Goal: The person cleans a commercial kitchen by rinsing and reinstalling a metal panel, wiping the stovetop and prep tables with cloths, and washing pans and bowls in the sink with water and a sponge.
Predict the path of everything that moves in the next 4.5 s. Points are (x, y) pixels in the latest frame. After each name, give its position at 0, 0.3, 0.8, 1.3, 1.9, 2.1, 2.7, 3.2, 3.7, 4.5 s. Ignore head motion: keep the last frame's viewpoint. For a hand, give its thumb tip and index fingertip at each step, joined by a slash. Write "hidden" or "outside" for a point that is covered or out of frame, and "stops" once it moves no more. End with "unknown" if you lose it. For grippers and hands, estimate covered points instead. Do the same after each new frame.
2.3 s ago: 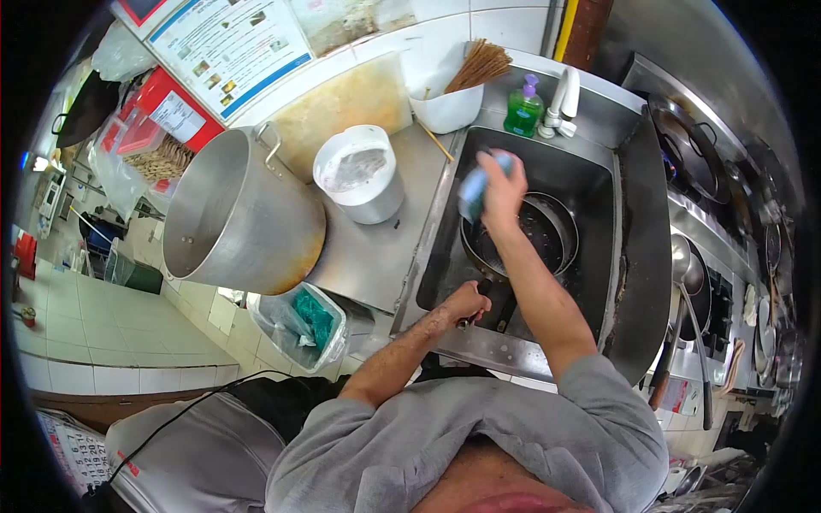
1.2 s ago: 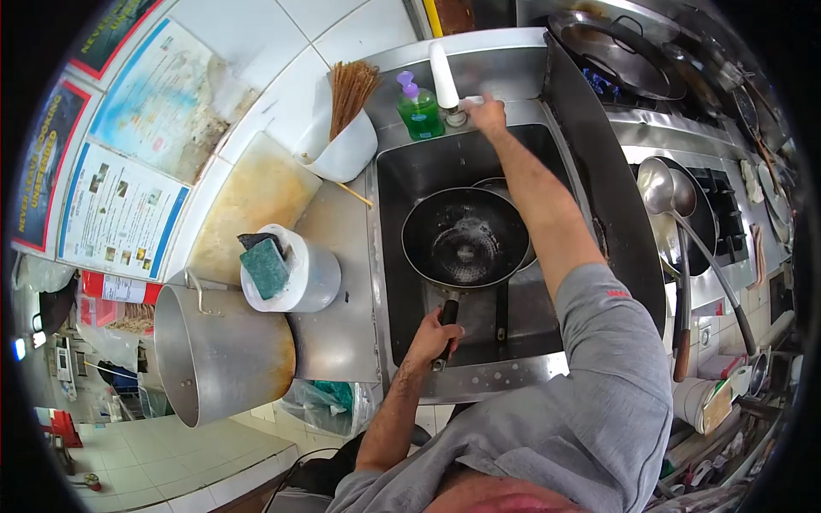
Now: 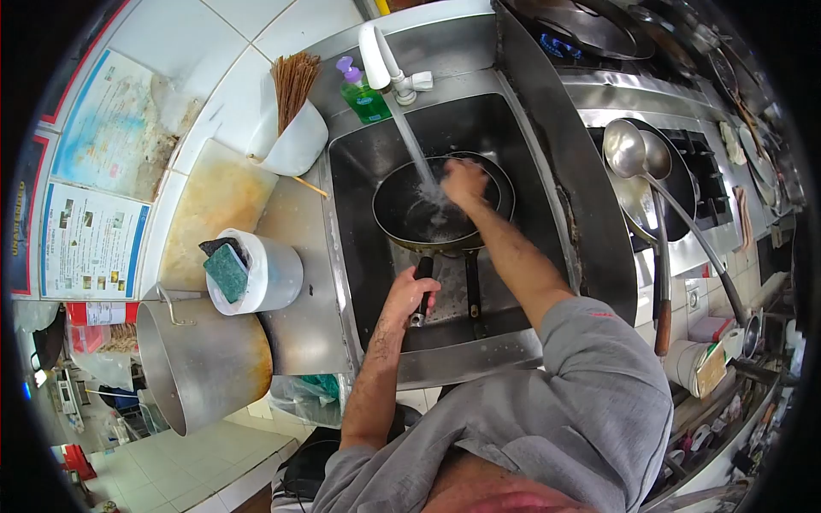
black nonstick frying pan: (432, 205) (449, 193) (477, 175) (460, 170) (463, 207) (476, 165) (455, 157) (441, 223) (463, 179) (431, 187)
left hand: (438, 284)/(430, 280) (429, 288)/(425, 276) (418, 138)/(421, 136) (427, 183)/(417, 187) (450, 266)/(446, 265) (443, 177)/(447, 173) (430, 202)/(407, 202) (427, 320)/(420, 317) (438, 252)/(431, 252) (434, 280)/(427, 276)
right hand: (447, 178)/(448, 167) (490, 227)/(483, 218) (513, 212)/(527, 186) (502, 205)/(506, 181) (503, 207)/(511, 195) (518, 194)/(528, 174) (498, 198)/(499, 180) (455, 163)/(445, 153) (424, 203)/(422, 205) (455, 210)/(457, 207)

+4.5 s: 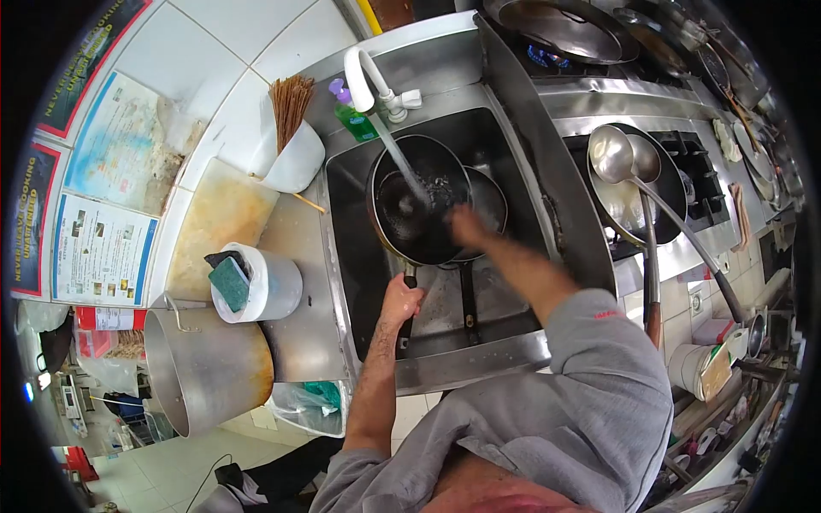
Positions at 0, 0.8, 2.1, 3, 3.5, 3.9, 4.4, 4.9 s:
green and blue sponge with black scouring pad: (230, 282) (230, 282) (230, 282) (230, 282) (230, 282) (227, 284) (230, 219) (447, 251)
black nonstick frying pan: (421, 201) (399, 212) (709, 180) (704, 163) stops
worn silver frying pan with black handle: (472, 213) (472, 213) (472, 213) (472, 213) (446, 209) (430, 206) (422, 246) (436, 237)
left hand: (425, 290)/(418, 286) (412, 343)/(401, 337) (519, 380)/(503, 367) (435, 260)/(430, 257) (469, 284)/(471, 286) (442, 277)/(441, 280) (410, 311)/(405, 316) (417, 319)/(408, 318)
right hand: (446, 222)/(449, 220) (475, 370)/(475, 353) (728, 266)/(728, 268) (576, 360)/(578, 350) (344, 307)/(342, 269) (212, 294)/(221, 253) (225, 236)/(219, 190) (435, 260)/(448, 244)

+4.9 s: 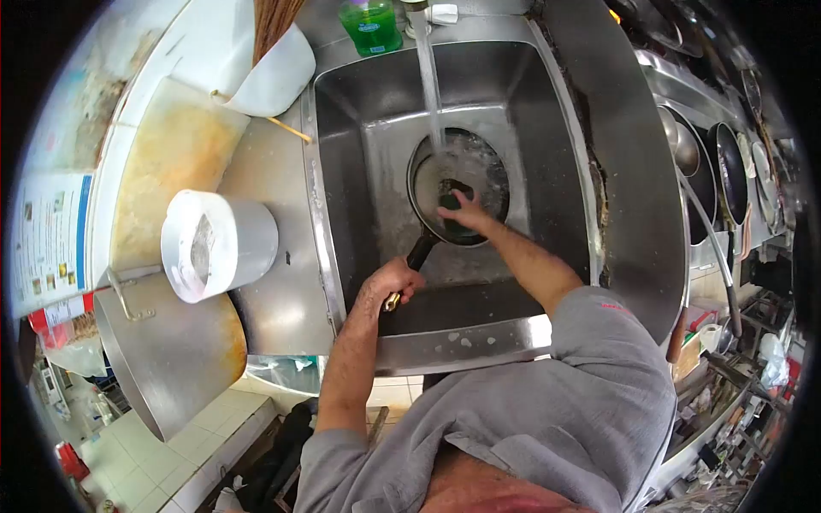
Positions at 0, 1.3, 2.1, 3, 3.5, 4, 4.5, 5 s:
green and blue sponge with black scouring pad: (453, 198) (443, 197) (494, 189) (445, 202) (467, 202) (437, 182) (482, 237) (497, 171)
left hand: (422, 281)/(412, 280) (417, 273)/(410, 270) (418, 274)/(412, 268) (414, 276)/(405, 278) (414, 276)/(408, 275) (412, 275)/(407, 275) (416, 276)/(408, 274) (412, 263)/(407, 257)
right hand: (442, 208)/(455, 189) (443, 204)/(440, 188) (482, 198)/(480, 181) (440, 210)/(436, 197) (456, 210)/(450, 202) (428, 189)/(422, 182) (465, 228)/(459, 223) (488, 182)/(490, 176)

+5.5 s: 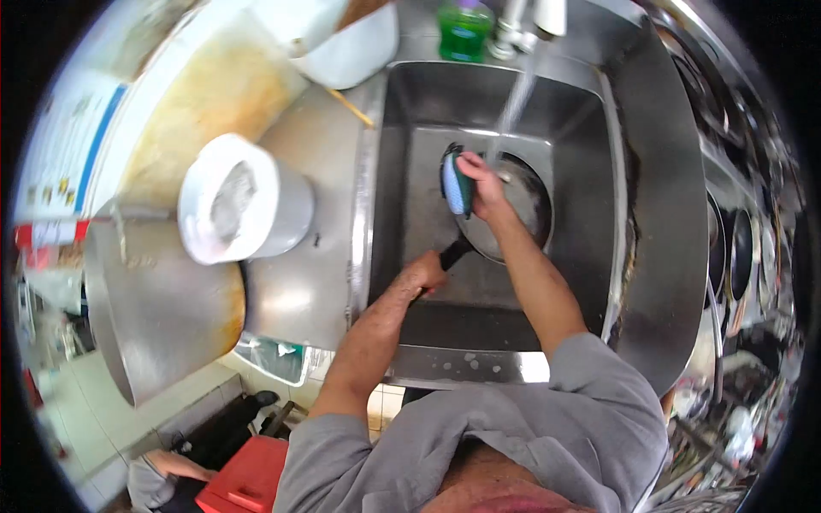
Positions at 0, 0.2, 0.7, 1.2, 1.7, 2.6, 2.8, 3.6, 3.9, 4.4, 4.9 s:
green and blue sponge with black scouring pad: (457, 182) (356, 139) (203, 201) (221, 197) stops
worn silver frying pan with black handle: (505, 208) (507, 202) (499, 202) (526, 172) (537, 150) (538, 228) (517, 204) (503, 186) (513, 200) (502, 203) (510, 211)
left hand: (443, 282)/(436, 280) (451, 280)/(443, 280) (461, 251)/(461, 258) (513, 118)/(527, 143) (520, 99)/(536, 111) (490, 340)/(479, 331) (480, 322)/(469, 314) (465, 319)/(454, 308) (473, 336)/(463, 326) stops
right hand: (457, 159)/(451, 151) (351, 104)/(355, 81) (199, 196)/(195, 176) (510, 104)/(499, 107) (547, 102)/(530, 108) (528, 133)/(509, 147) (443, 204)/(450, 206) (474, 229)/(473, 226) (495, 174)/(492, 171) (483, 206)/(479, 203) (490, 188)/(489, 185)

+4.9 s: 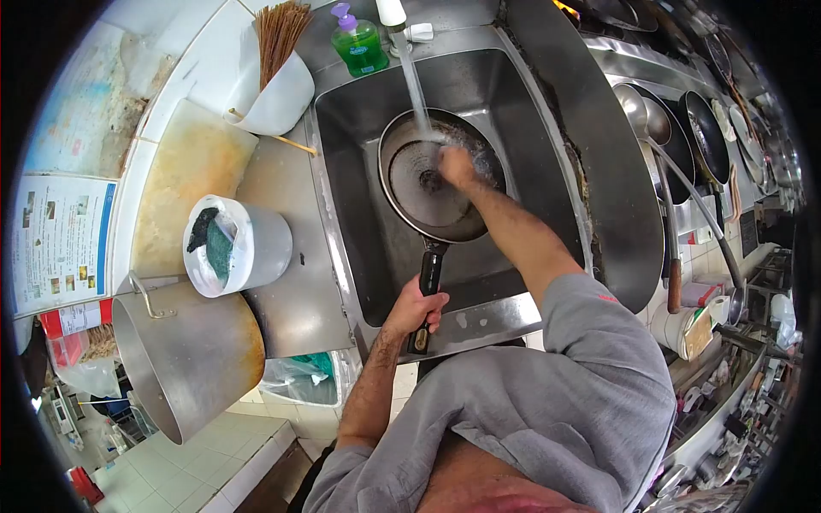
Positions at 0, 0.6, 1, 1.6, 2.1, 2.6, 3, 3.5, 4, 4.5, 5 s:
worn silver frying pan with black handle: (441, 176) (437, 176) (437, 179) (434, 181) (441, 184) (412, 176) (417, 175) (436, 174) (431, 178) (420, 179) (395, 167)
left hand: (448, 297)/(434, 289) (444, 298)/(431, 289) (444, 297)/(430, 289) (441, 295)/(428, 287) (442, 296)/(431, 288) (428, 290)/(416, 284) (432, 292)/(420, 284) (445, 299)/(433, 286) (444, 300)/(431, 290) (442, 297)/(428, 287) (397, 282)/(387, 277)
right hand: (436, 167)/(434, 165) (440, 177)/(436, 175) (447, 182)/(443, 180) (437, 192)/(438, 190) (435, 146)/(443, 150) (443, 224)/(450, 220) (447, 202)/(449, 188) (432, 195)/(425, 183) (436, 195)/(429, 186) (431, 228)/(423, 228) (397, 357)/(390, 324)

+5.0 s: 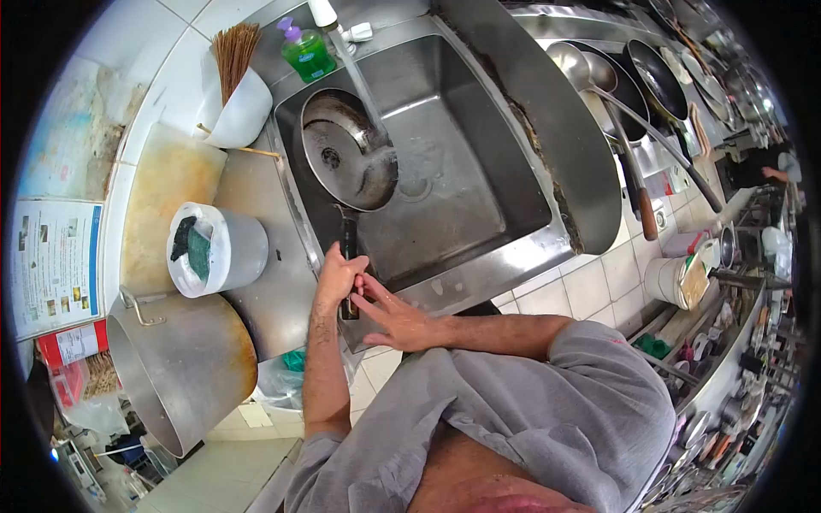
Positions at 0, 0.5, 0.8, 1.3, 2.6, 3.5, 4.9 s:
worn silver frying pan with black handle: (349, 150) (405, 126) (420, 119) (362, 176) (555, 262) (791, 261) (723, 135)
white faucet knob: (361, 32) (361, 32) (361, 32) (367, 26) hidden (787, 321) hidden
purple cloth: hidden (672, 429) (672, 429) (672, 429) (672, 429) (674, 427) (716, 376)
left hand: (367, 257)/(357, 254) (406, 219)/(400, 220) (416, 224)/(411, 226) (384, 298)/(368, 291) (502, 375)/(497, 374) (757, 307)/(755, 300) (718, 149)/(716, 153)
right hand: (376, 328)/(363, 295) (447, 165)/(445, 149) (353, 49)/(347, 45) (360, 33)/(362, 22) (628, 312)/(627, 304) (675, 424)/(682, 430) (729, 368)/(724, 381)

